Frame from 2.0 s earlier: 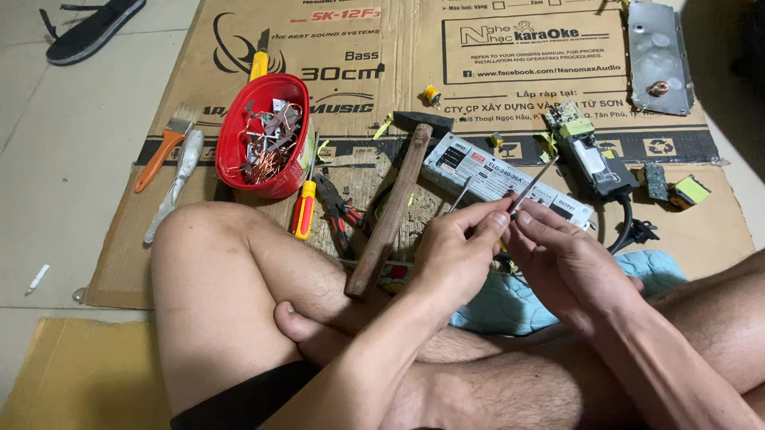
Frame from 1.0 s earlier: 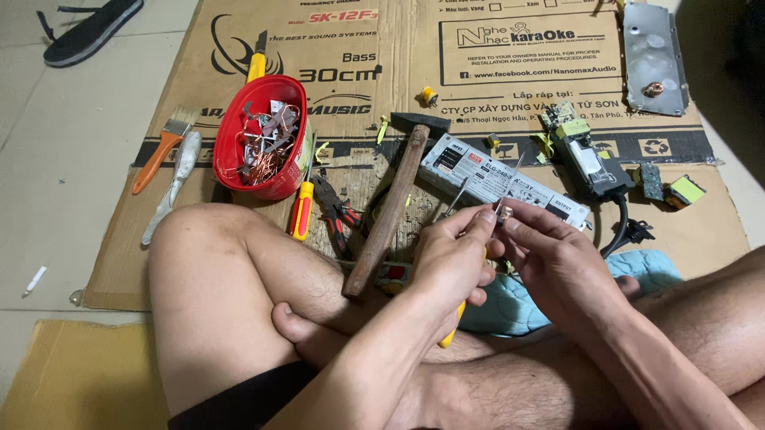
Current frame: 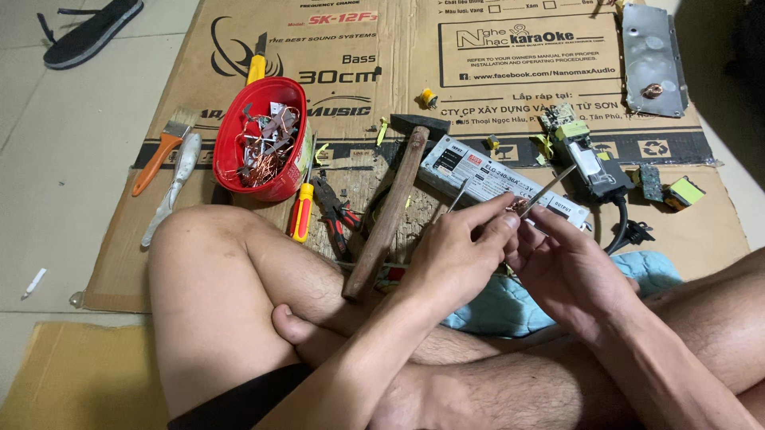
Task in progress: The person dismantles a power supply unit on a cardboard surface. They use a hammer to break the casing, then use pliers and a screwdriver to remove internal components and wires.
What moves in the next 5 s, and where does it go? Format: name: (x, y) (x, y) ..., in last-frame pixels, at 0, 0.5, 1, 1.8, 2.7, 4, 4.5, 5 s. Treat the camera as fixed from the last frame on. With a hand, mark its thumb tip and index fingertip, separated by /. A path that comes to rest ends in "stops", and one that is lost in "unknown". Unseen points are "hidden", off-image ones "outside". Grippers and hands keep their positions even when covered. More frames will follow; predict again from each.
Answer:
yellow-handled knife: (526, 207) (515, 212) (522, 214) (514, 212) (508, 215) (512, 216) (511, 215) (509, 209)
right hand: (535, 212)/(515, 203) (534, 205)/(515, 207) (539, 211)/(518, 209) (535, 212)/(516, 216) (523, 211)/(512, 214) (526, 217)/(524, 218) stops

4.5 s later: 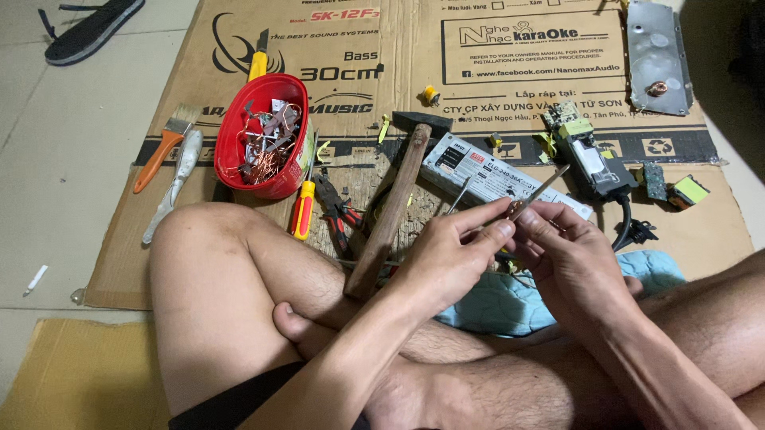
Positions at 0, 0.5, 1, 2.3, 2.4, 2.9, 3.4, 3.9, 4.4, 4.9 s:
yellow-handled knife: (514, 213) (512, 207) (512, 209) (525, 215) (525, 217) (522, 216) (517, 213) (521, 214) (512, 214) (488, 210)
left hand: (509, 227)/(510, 199) (506, 218)/(509, 199) (505, 220)/(511, 198) (516, 232)/(523, 198) (517, 233)/(525, 202) (517, 233)/(520, 198) (515, 227)/(507, 201) (514, 229)/(510, 202) (502, 225)/(511, 207) (483, 220)/(481, 212)
right hand: (526, 216)/(524, 211) (531, 215)/(526, 210) (541, 199)/(512, 201) (530, 229)/(538, 233) (529, 228)/(529, 223) (532, 215)/(520, 210) (525, 214)/(514, 210) (524, 215)/(507, 195) (528, 211)/(517, 200) (526, 219)/(523, 191)

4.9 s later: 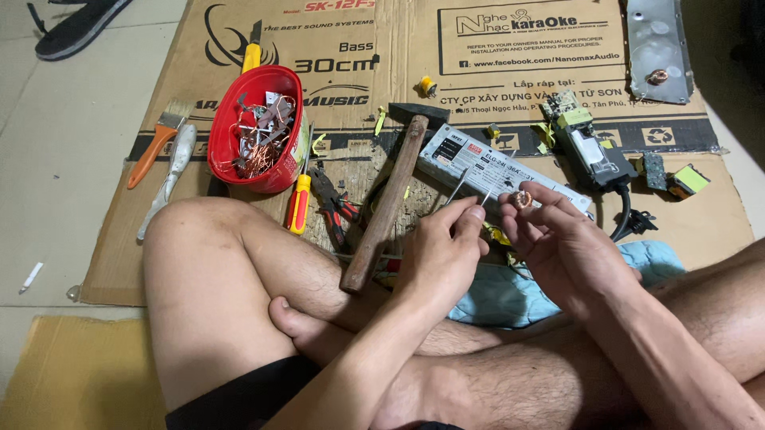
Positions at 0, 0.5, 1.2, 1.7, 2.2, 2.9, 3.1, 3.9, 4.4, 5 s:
yellow-handled knife: (484, 201) (511, 208) (510, 202) (512, 204) (511, 208) (507, 202) (507, 199) (519, 197) (514, 201) (510, 205)
left hand: (479, 211)/(478, 203) (496, 218)/(503, 196) (504, 212)/(509, 191) (504, 212)/(513, 193) (510, 210)/(507, 192) (501, 210)/(505, 196) (498, 209)/(502, 195) (504, 209)/(510, 184) (498, 216)/(508, 193) (498, 214)/(509, 196)
right hand: (523, 210)/(520, 182) (517, 205)/(513, 191) (525, 210)/(515, 188) (523, 205)/(513, 194) (522, 205)/(511, 191) (525, 205)/(510, 190) (529, 193)/(511, 185) (541, 185)/(519, 206) (531, 194)/(501, 203) (544, 193)/(508, 205)

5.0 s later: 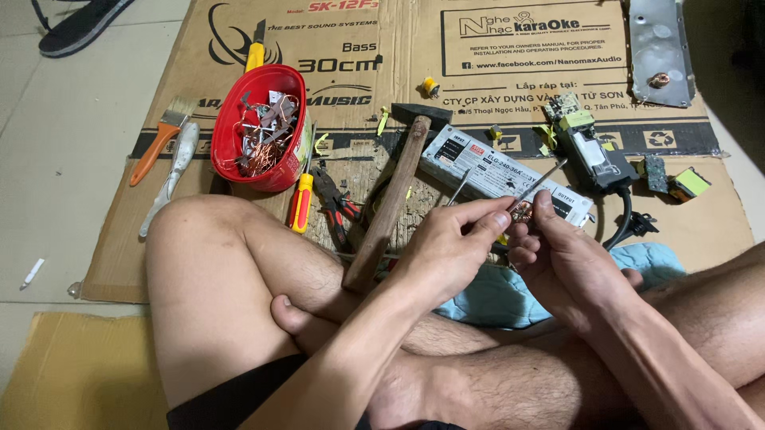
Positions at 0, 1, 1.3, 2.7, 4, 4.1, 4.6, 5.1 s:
yellow-handled knife: (513, 205) (518, 208) (508, 203) (513, 209) (510, 206) (504, 207) (504, 209) (456, 221)
small copper-wound ring coil: (521, 211) (522, 204) (518, 209) (519, 212) hidden hidden (518, 200) (515, 185)
left hand: (500, 214)/(512, 196) (513, 215)/(514, 190) (502, 213)/(509, 193) (505, 218)/(511, 200) (498, 216)/(502, 197) (492, 216)/(497, 199) (496, 219)/(497, 191) (450, 217)/(465, 225)
right hand: (546, 194)/(510, 206) (533, 202)/(518, 203) (532, 204)/(516, 201) (532, 199)/(511, 197) (521, 202)/(506, 192) (519, 204)/(504, 194) (520, 210)/(520, 192) (519, 193)/(520, 175)

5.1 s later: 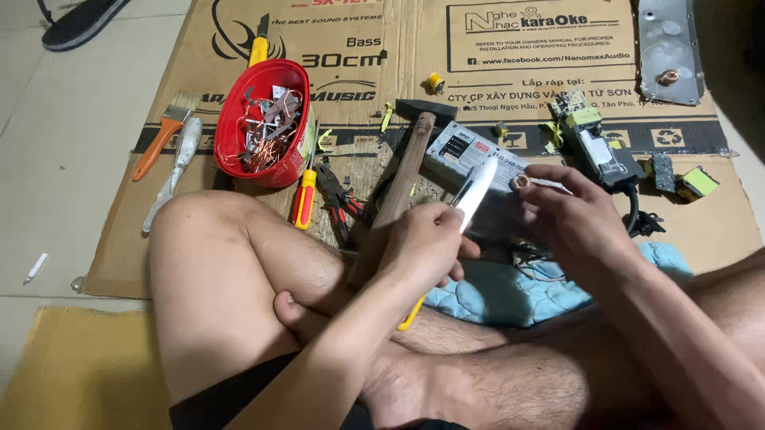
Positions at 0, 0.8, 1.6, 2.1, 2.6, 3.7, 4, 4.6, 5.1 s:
yellow-handled knife: (460, 219) (406, 193) (411, 235) stops
small copper-wound ring coil: (521, 183) (508, 174) (506, 174) (504, 174) (504, 174) hidden hidden hidden hidden
wooden-handled hammer: (398, 190) (398, 190) (398, 190) (386, 157) (386, 158) (488, 79) (536, 33) (556, 0) (492, 99)
amber-handled screwdriver: (452, 202) (452, 202) (522, 120) (550, 121) (544, 126) (533, 125) (540, 121) (537, 127) (534, 131)
left hand: (455, 215)/(469, 223) (422, 228)/(408, 207) (534, 136)/(517, 136) (403, 185)/(375, 150) (396, 185)/(378, 169) (494, 166)/(451, 170) (522, 141)/(493, 142) (553, 119)/(523, 128) (490, 181)/(475, 184)
right hand: (525, 191)/(526, 173) (510, 181)/(513, 167) (529, 167)/(519, 157) (527, 147)/(527, 151) (525, 155)/(526, 150) (513, 157)/(524, 159) (528, 161)/(536, 172) (532, 123)/(522, 153) (514, 159)/(531, 175)

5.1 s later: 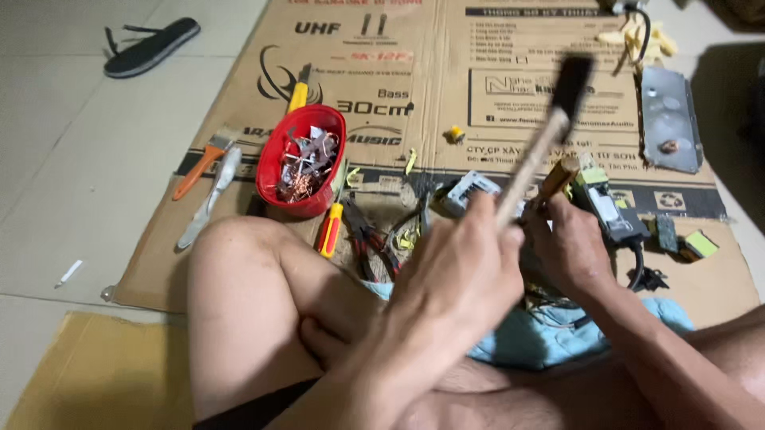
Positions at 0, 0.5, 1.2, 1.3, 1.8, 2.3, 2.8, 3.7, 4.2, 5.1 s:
small copper-wound ring coil: hidden (550, 208) (512, 189) (504, 186) (502, 215) (500, 241) (510, 224) (529, 192) (524, 206) (514, 234)
wooden-handled hammer: (526, 173) (424, 188) (425, 242) stops
amber-handled screwdriver: (549, 189) (516, 274) (506, 244) (495, 246) (518, 269) (494, 256) (497, 252) (500, 244) (513, 259) (515, 291)
left hand: (516, 235)/(502, 235) (441, 234)/(428, 165) (495, 271)/(505, 247) (496, 257)/(495, 263) (523, 264)/(509, 295) (497, 254)/(515, 287) (525, 263)/(497, 256) (510, 249)/(495, 252) (522, 262)/(509, 285) (519, 259)/(538, 291)
right hand: (530, 212)/(545, 227) (554, 218)/(550, 211) (535, 248)/(537, 269) (556, 219)/(539, 260) (534, 224)/(516, 248) (506, 231)/(497, 251) (497, 220)/(490, 222) (554, 237)/(549, 242) (546, 205)/(528, 214) (527, 245)/(511, 268)

